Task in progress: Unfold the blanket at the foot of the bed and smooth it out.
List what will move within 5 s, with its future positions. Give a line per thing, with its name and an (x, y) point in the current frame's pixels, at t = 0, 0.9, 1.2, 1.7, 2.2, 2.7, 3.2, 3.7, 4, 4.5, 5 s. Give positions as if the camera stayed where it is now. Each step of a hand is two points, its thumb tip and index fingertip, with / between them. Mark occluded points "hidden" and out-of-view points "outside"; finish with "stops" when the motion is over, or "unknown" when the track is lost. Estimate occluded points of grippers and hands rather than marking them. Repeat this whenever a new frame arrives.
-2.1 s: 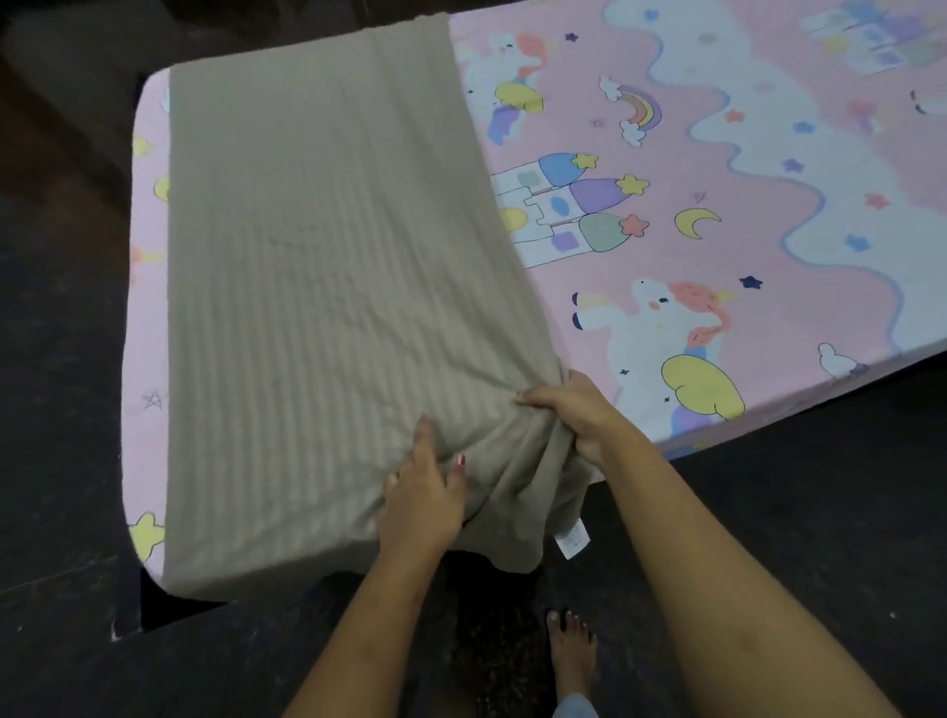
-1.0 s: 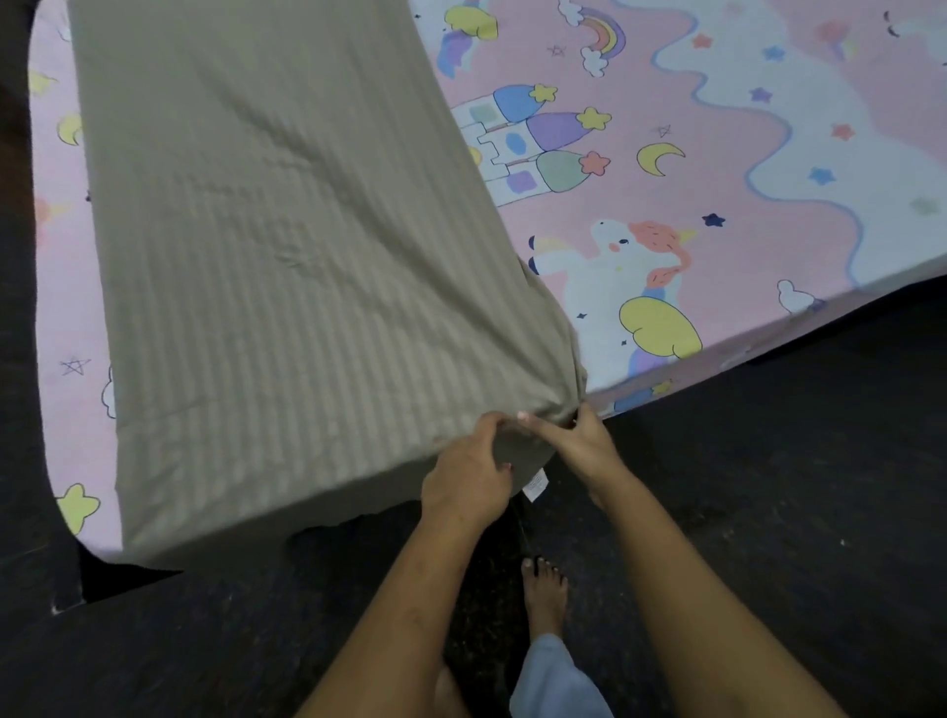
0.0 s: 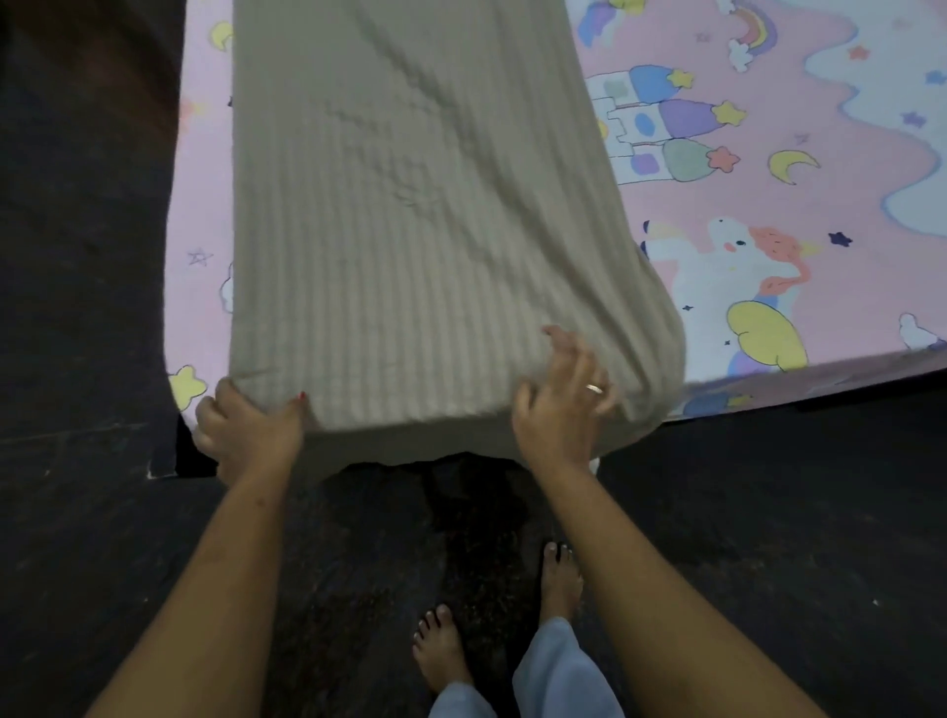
olive-grey striped blanket: (414, 155) (355, 129) (377, 126) (401, 132) (428, 129) (451, 117) (447, 126) (460, 126) (465, 131) (473, 137) (465, 136)
left hand: (296, 394)/(227, 386) (180, 478)/(168, 454) (337, 394)/(316, 347) (511, 365)/(489, 309) (630, 347)/(622, 297) (614, 327)/(651, 308) (627, 342)/(636, 344) (629, 357)/(633, 368) (622, 372)/(623, 378) (626, 353)/(623, 334) (609, 360)/(609, 330)
right hand: (528, 386)/(546, 333) (267, 395)/(269, 343) (399, 359)/(416, 326) (604, 291)/(622, 287) (640, 337)/(644, 301) (624, 324)/(664, 355) (670, 486)/(700, 504) (650, 401)/(648, 393) (635, 386)/(635, 398) (637, 345)/(661, 341) (630, 326)/(656, 302)

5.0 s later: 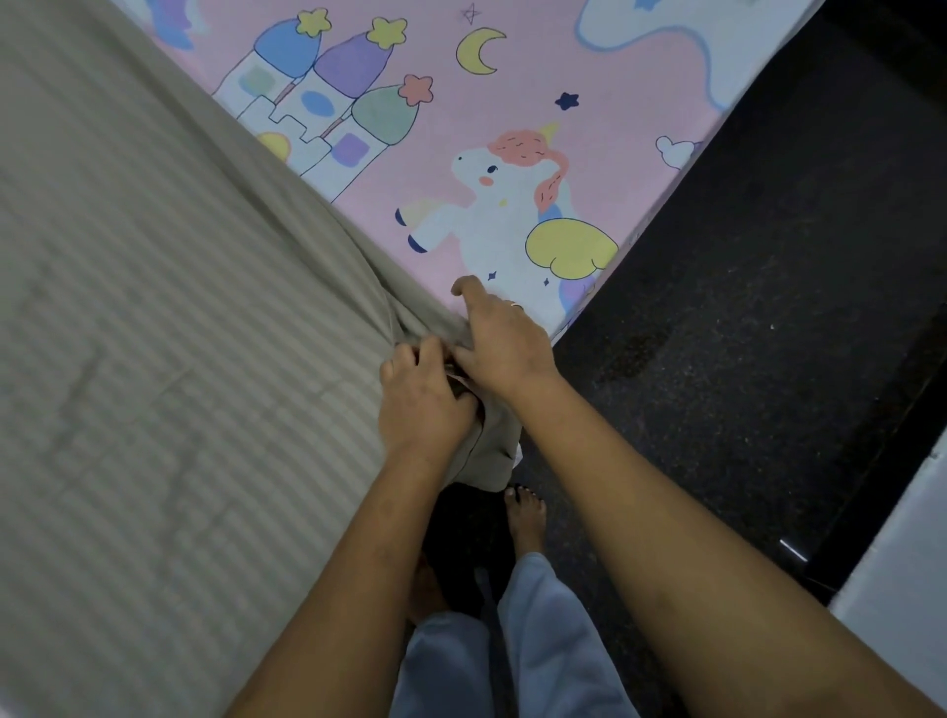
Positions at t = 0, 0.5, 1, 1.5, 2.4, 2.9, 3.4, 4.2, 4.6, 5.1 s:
olive-grey striped blanket: (111, 311) (107, 322) (108, 322) (116, 318) (138, 302) (121, 312) (106, 315) (97, 315) (106, 312) (109, 311)
left hand: (460, 386)/(440, 355) (458, 384)/(449, 360) (469, 410)/(474, 396) (482, 397)/(487, 377) (534, 424)/(537, 421) (468, 465)/(470, 464) (494, 455)/(494, 473) (505, 460)/(509, 450) (515, 439)/(514, 422) (524, 435)/(521, 411)
right hand: (454, 337)/(458, 297) (460, 361)/(464, 360) (470, 393)/(464, 404) (567, 344)/(586, 340) (570, 372)/(577, 344) (484, 366)/(482, 336) (462, 326)/(480, 334) (478, 274)/(495, 280) (470, 300)/(480, 285) (482, 289)/(490, 297)

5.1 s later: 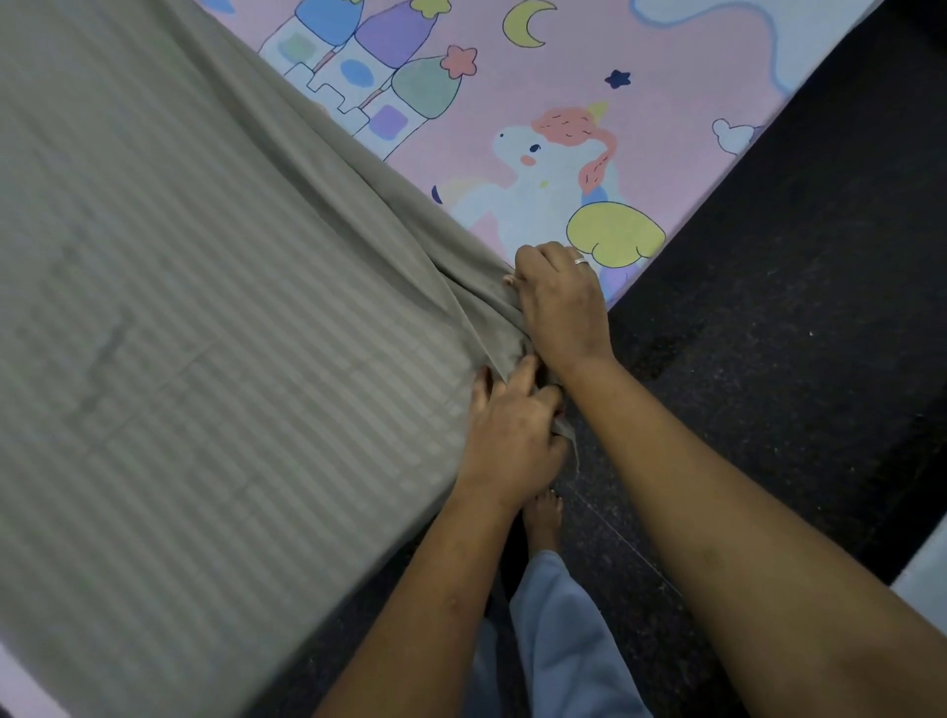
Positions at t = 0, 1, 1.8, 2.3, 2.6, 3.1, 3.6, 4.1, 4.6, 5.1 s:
olive-grey striped blanket: (141, 274) (157, 270) (173, 274) (176, 259) (175, 266) (179, 269) (172, 249) (136, 270) (128, 281) (135, 277)
left hand: (556, 428)/(554, 403) (551, 391)/(560, 381) (541, 380)/(547, 357) (555, 360)/(550, 335) (574, 398)/(570, 358) (604, 386)/(609, 383) (588, 441)/(607, 424) (447, 399)/(424, 345) (452, 412)/(425, 350) (457, 414)/(430, 343)
right hand: (520, 273)/(528, 281) (572, 293)/(583, 284) (583, 337)/(589, 325) (615, 322)/(627, 337) (597, 314)/(606, 322) (587, 314)/(594, 317) (586, 293)/(588, 298) (527, 266)/(557, 260) (494, 253)/(506, 241) (472, 260)/(475, 244)

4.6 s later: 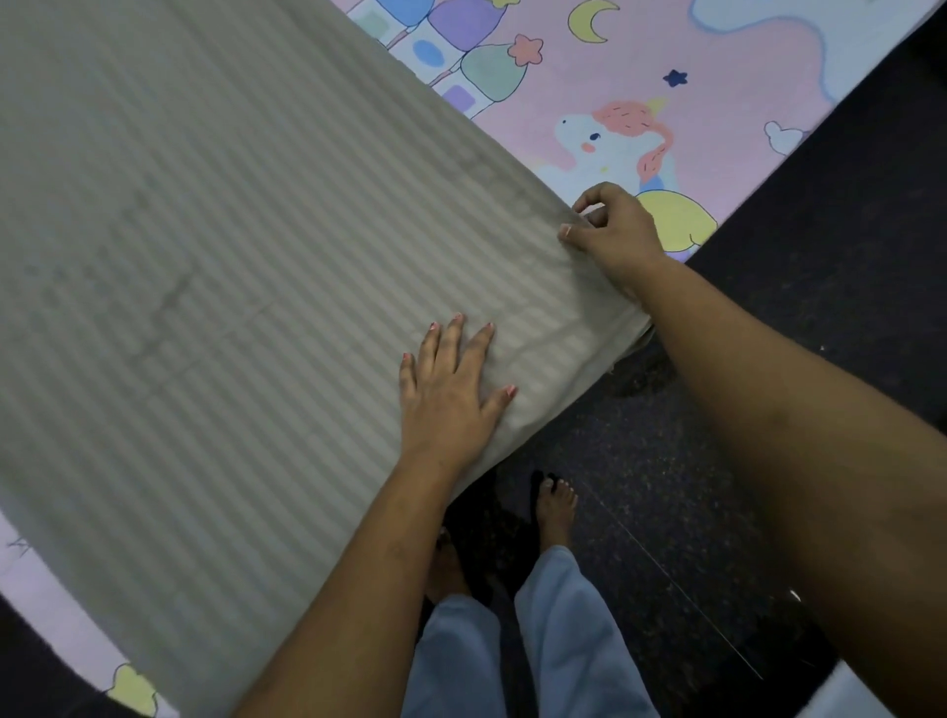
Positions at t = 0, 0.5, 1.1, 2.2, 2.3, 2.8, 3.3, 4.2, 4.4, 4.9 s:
olive-grey striped blanket: (215, 222) (221, 219) (215, 226) (173, 239) (158, 258) (97, 338) outside (62, 222) (77, 217) (123, 173)
left hand: (511, 378)/(486, 317) (514, 382)/(491, 311) (514, 389)/(502, 298) (352, 442)/(333, 390) (359, 449)/(339, 396) (282, 641)/(300, 531) outside/(170, 644) (54, 443)/(70, 387) (100, 407)/(118, 353) (114, 246)/(130, 191)
right hand: (557, 229)/(571, 217) (536, 234)/(542, 218) (557, 202)/(561, 209) (667, 328)/(700, 307) (584, 356)/(617, 321) (324, 569)/(377, 509) (284, 604)/(365, 598) (222, 430)/(294, 397) (96, 427)/(133, 369) (345, 310)/(412, 320)

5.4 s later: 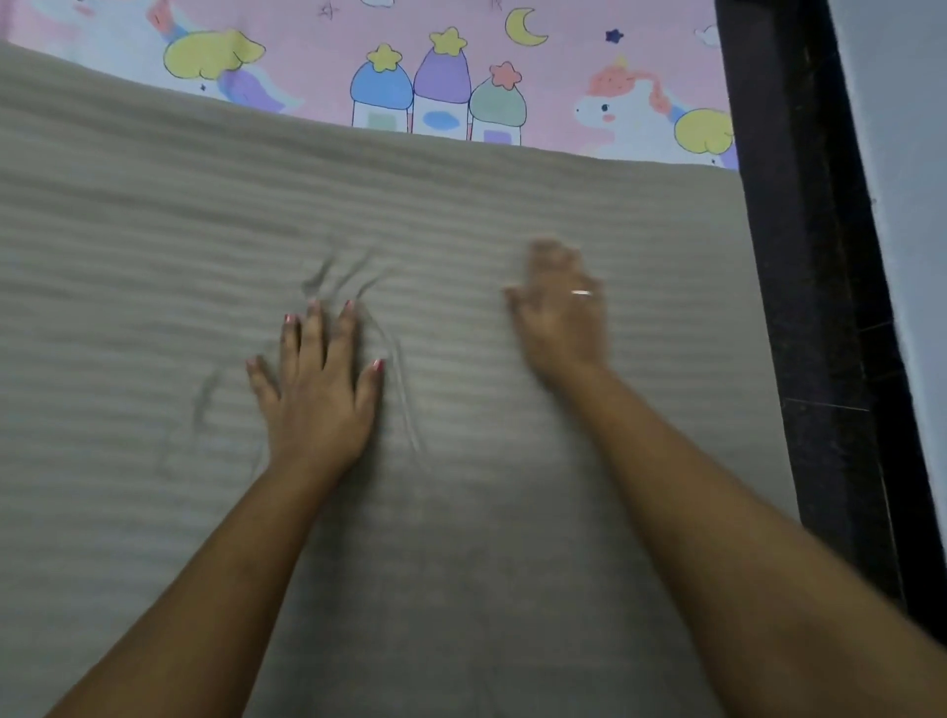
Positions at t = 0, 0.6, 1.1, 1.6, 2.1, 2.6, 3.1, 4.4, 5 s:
olive-grey striped blanket: (311, 378) (333, 346) (335, 354) (322, 355) (322, 350) (322, 351) (320, 346) (280, 362) (223, 383)
left hand: (374, 354)/(343, 297) (368, 333)/(347, 286) (364, 335)/(343, 289) (365, 340)/(345, 291) (364, 340)/(344, 289) (365, 339)/(345, 289) (365, 339)/(343, 290) (208, 393)/(175, 336) (157, 584)/(141, 504)
right hand: (512, 291)/(537, 252) (380, 202)/(421, 162) (442, 178)/(471, 160) (381, 180)/(377, 162) (330, 120)/(317, 78) (429, 157)/(443, 139) (522, 162)/(510, 122) (265, 331)/(302, 276) (419, 507)/(471, 466)

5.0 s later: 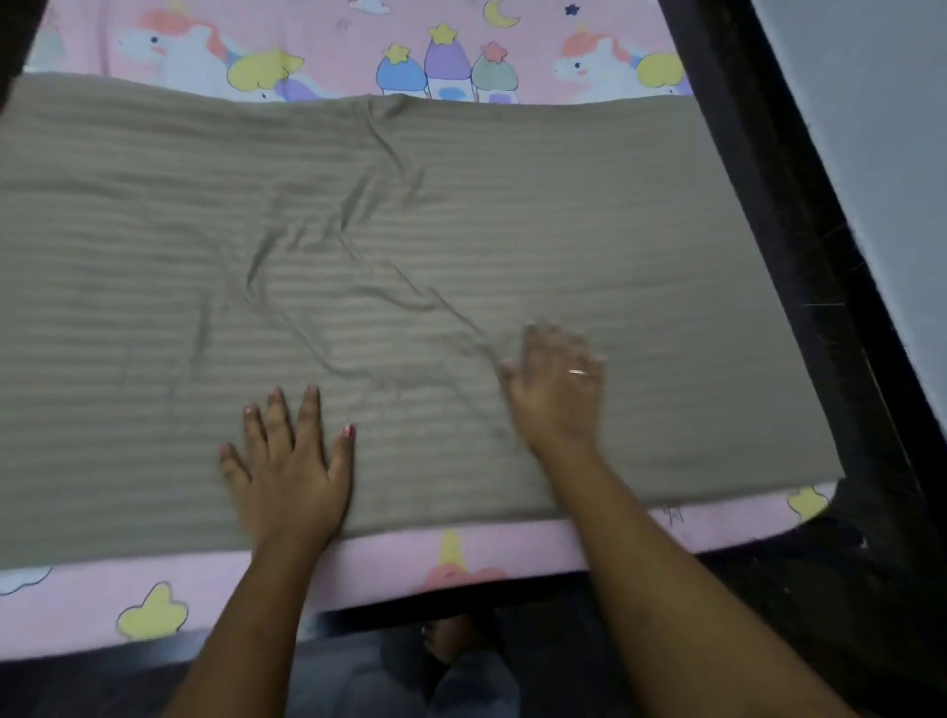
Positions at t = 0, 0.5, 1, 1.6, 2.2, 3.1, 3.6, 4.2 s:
olive-grey striped blanket: (355, 289) (368, 293) (341, 283) (305, 283) (293, 278) (339, 269) (357, 278) (227, 264)
left hand: (344, 431)/(308, 392) (261, 515)/(232, 466) outside outside outside outside (67, 362)/(47, 322) outside
right hand: (510, 367)/(538, 342) (649, 440)/(679, 413) (68, 511)/(103, 439) (113, 433)/(184, 377) (274, 401)/(334, 373) (259, 316)/(310, 291) (435, 271)/(476, 254) (53, 323)/(108, 285)

